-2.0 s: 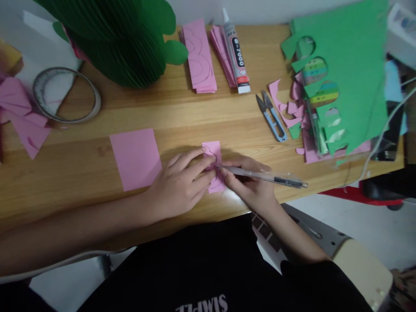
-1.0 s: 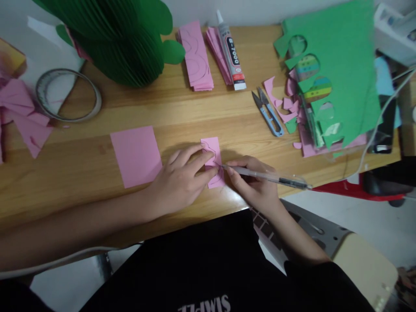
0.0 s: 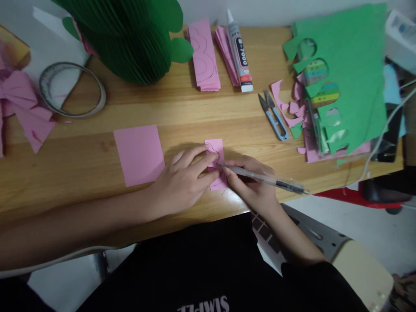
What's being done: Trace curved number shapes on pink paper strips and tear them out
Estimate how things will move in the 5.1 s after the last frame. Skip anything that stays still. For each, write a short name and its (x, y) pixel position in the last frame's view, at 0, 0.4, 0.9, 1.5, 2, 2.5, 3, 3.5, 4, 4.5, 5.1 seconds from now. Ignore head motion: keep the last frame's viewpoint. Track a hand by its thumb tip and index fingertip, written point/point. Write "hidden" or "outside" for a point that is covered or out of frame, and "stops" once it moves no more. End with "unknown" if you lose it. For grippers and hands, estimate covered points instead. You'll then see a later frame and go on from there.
clear gel pen: (264, 179) (271, 186) (271, 189) (271, 192) (270, 191) (273, 192) stops
right hand: (226, 170)/(221, 168) (231, 176)/(231, 174) (233, 178)/(232, 176) (234, 179)/(230, 179) (233, 178)/(230, 177) (232, 180)/(233, 180) stops

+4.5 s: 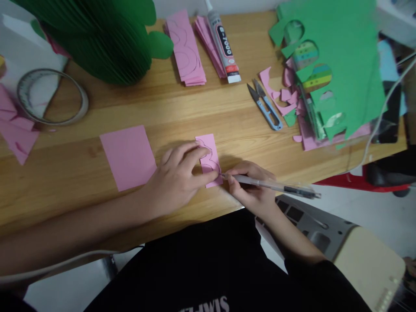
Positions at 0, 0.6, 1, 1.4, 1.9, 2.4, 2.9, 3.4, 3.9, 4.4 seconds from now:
clear gel pen: (270, 185) (271, 186) (271, 185) (269, 187) (271, 186) (266, 189) (267, 187) (271, 184) (268, 187) (258, 191)
right hand: (227, 177)/(227, 179) (228, 177)/(227, 177) (227, 179)/(227, 180) (226, 181)/(225, 182) (227, 179)/(226, 181) (221, 184)/(220, 186) (222, 183)/(221, 184) (226, 179)/(226, 181) (223, 184)/(222, 183) (217, 188)/(214, 187)

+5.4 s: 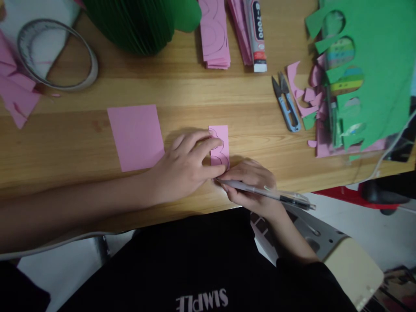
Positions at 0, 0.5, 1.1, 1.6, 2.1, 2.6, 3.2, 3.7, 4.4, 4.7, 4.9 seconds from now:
clear gel pen: (265, 192) (266, 193) (266, 192) (263, 193) (293, 188) (276, 187) (275, 185) (269, 180) (263, 175) stops
left hand: (213, 165)/(216, 168) (213, 164)/(215, 168) (213, 165)/(216, 168) (213, 164)/(217, 166) (212, 166)/(220, 167) (214, 165)/(226, 144) stops
right hand: (221, 183)/(219, 183) (222, 183)/(220, 182) (223, 183)/(219, 183) (220, 183)/(217, 182) (244, 172)/(246, 167) (231, 174)/(234, 171) (230, 173)/(232, 171) (226, 168)/(229, 164) (221, 166)/(221, 161) stops

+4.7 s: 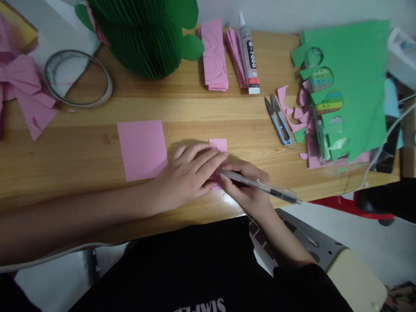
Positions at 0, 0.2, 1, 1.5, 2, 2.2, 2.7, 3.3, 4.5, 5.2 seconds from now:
clear gel pen: (259, 185) (260, 186) (269, 189) (261, 187) (271, 192) (273, 195) (273, 198) (264, 191) (261, 184) (261, 184)
right hand: (221, 177)/(220, 171) (220, 178)/(221, 171) (226, 177)/(230, 176) (223, 177)/(222, 172) (227, 179)/(230, 180) (228, 182)/(231, 182) (228, 184)/(229, 185) (222, 186)/(222, 184) stops

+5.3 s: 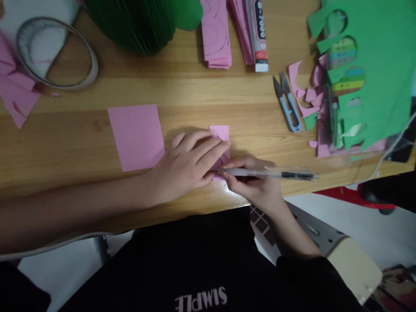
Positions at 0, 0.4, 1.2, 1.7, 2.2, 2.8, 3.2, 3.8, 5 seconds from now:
clear gel pen: (266, 173) (274, 169) (264, 185) (243, 182) (241, 178) (241, 178) (240, 178) (262, 151) outside
pink 3-shaped paper template: (221, 155) (221, 155) (221, 155) (221, 155) (218, 156) (217, 157) (214, 158) (188, 163) (183, 176)
folded pink paper strip: (220, 153) (220, 153) (220, 153) (220, 153) (220, 153) (220, 153) (220, 153) (220, 153) (219, 28)
left hand: (213, 166)/(229, 145) (215, 167)/(229, 145) (211, 156)/(222, 140) (200, 185)/(209, 151) (208, 188)/(217, 156) (207, 185)/(213, 156) (204, 182)/(208, 157) (206, 204)/(206, 184) (111, 160)/(125, 138)
right hand: (221, 174)/(222, 172) (227, 171)/(230, 171) (239, 168)/(235, 149) (230, 167)/(222, 150) (231, 167)/(223, 148) (231, 167)/(222, 148) (231, 166)/(222, 147) (248, 141)/(239, 122) outside

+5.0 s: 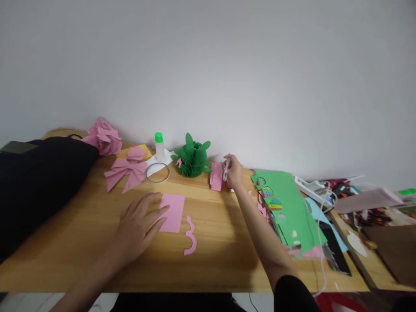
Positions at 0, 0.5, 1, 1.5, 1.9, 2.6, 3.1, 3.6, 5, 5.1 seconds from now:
clear gel pen: (226, 169) (225, 173) (218, 191) (216, 194) (213, 226) (189, 214) (235, 207) (264, 216) (272, 202) (272, 202)
pink square paper sheet: (170, 213) (170, 213) (170, 213) (170, 213) (170, 213) (169, 212) (201, 200) (233, 178) (230, 198) (230, 197)
left hand: (160, 218)/(169, 208) (159, 223)/(165, 214) (210, 192)/(209, 185) (206, 191)/(211, 178) (164, 229)/(168, 199) (165, 225)/(170, 203) (182, 204)/(198, 200) (244, 192)/(238, 188) (229, 179)/(235, 186) (230, 180)/(236, 186)
right hand: (224, 165)/(224, 159) (224, 168)/(222, 163) (217, 190)/(220, 177) (216, 189)/(218, 177) (206, 216)/(202, 210) (179, 209)/(182, 202) (213, 188)/(225, 181) (246, 177)/(262, 174) (236, 180)/(262, 171) (236, 181)/(263, 171)

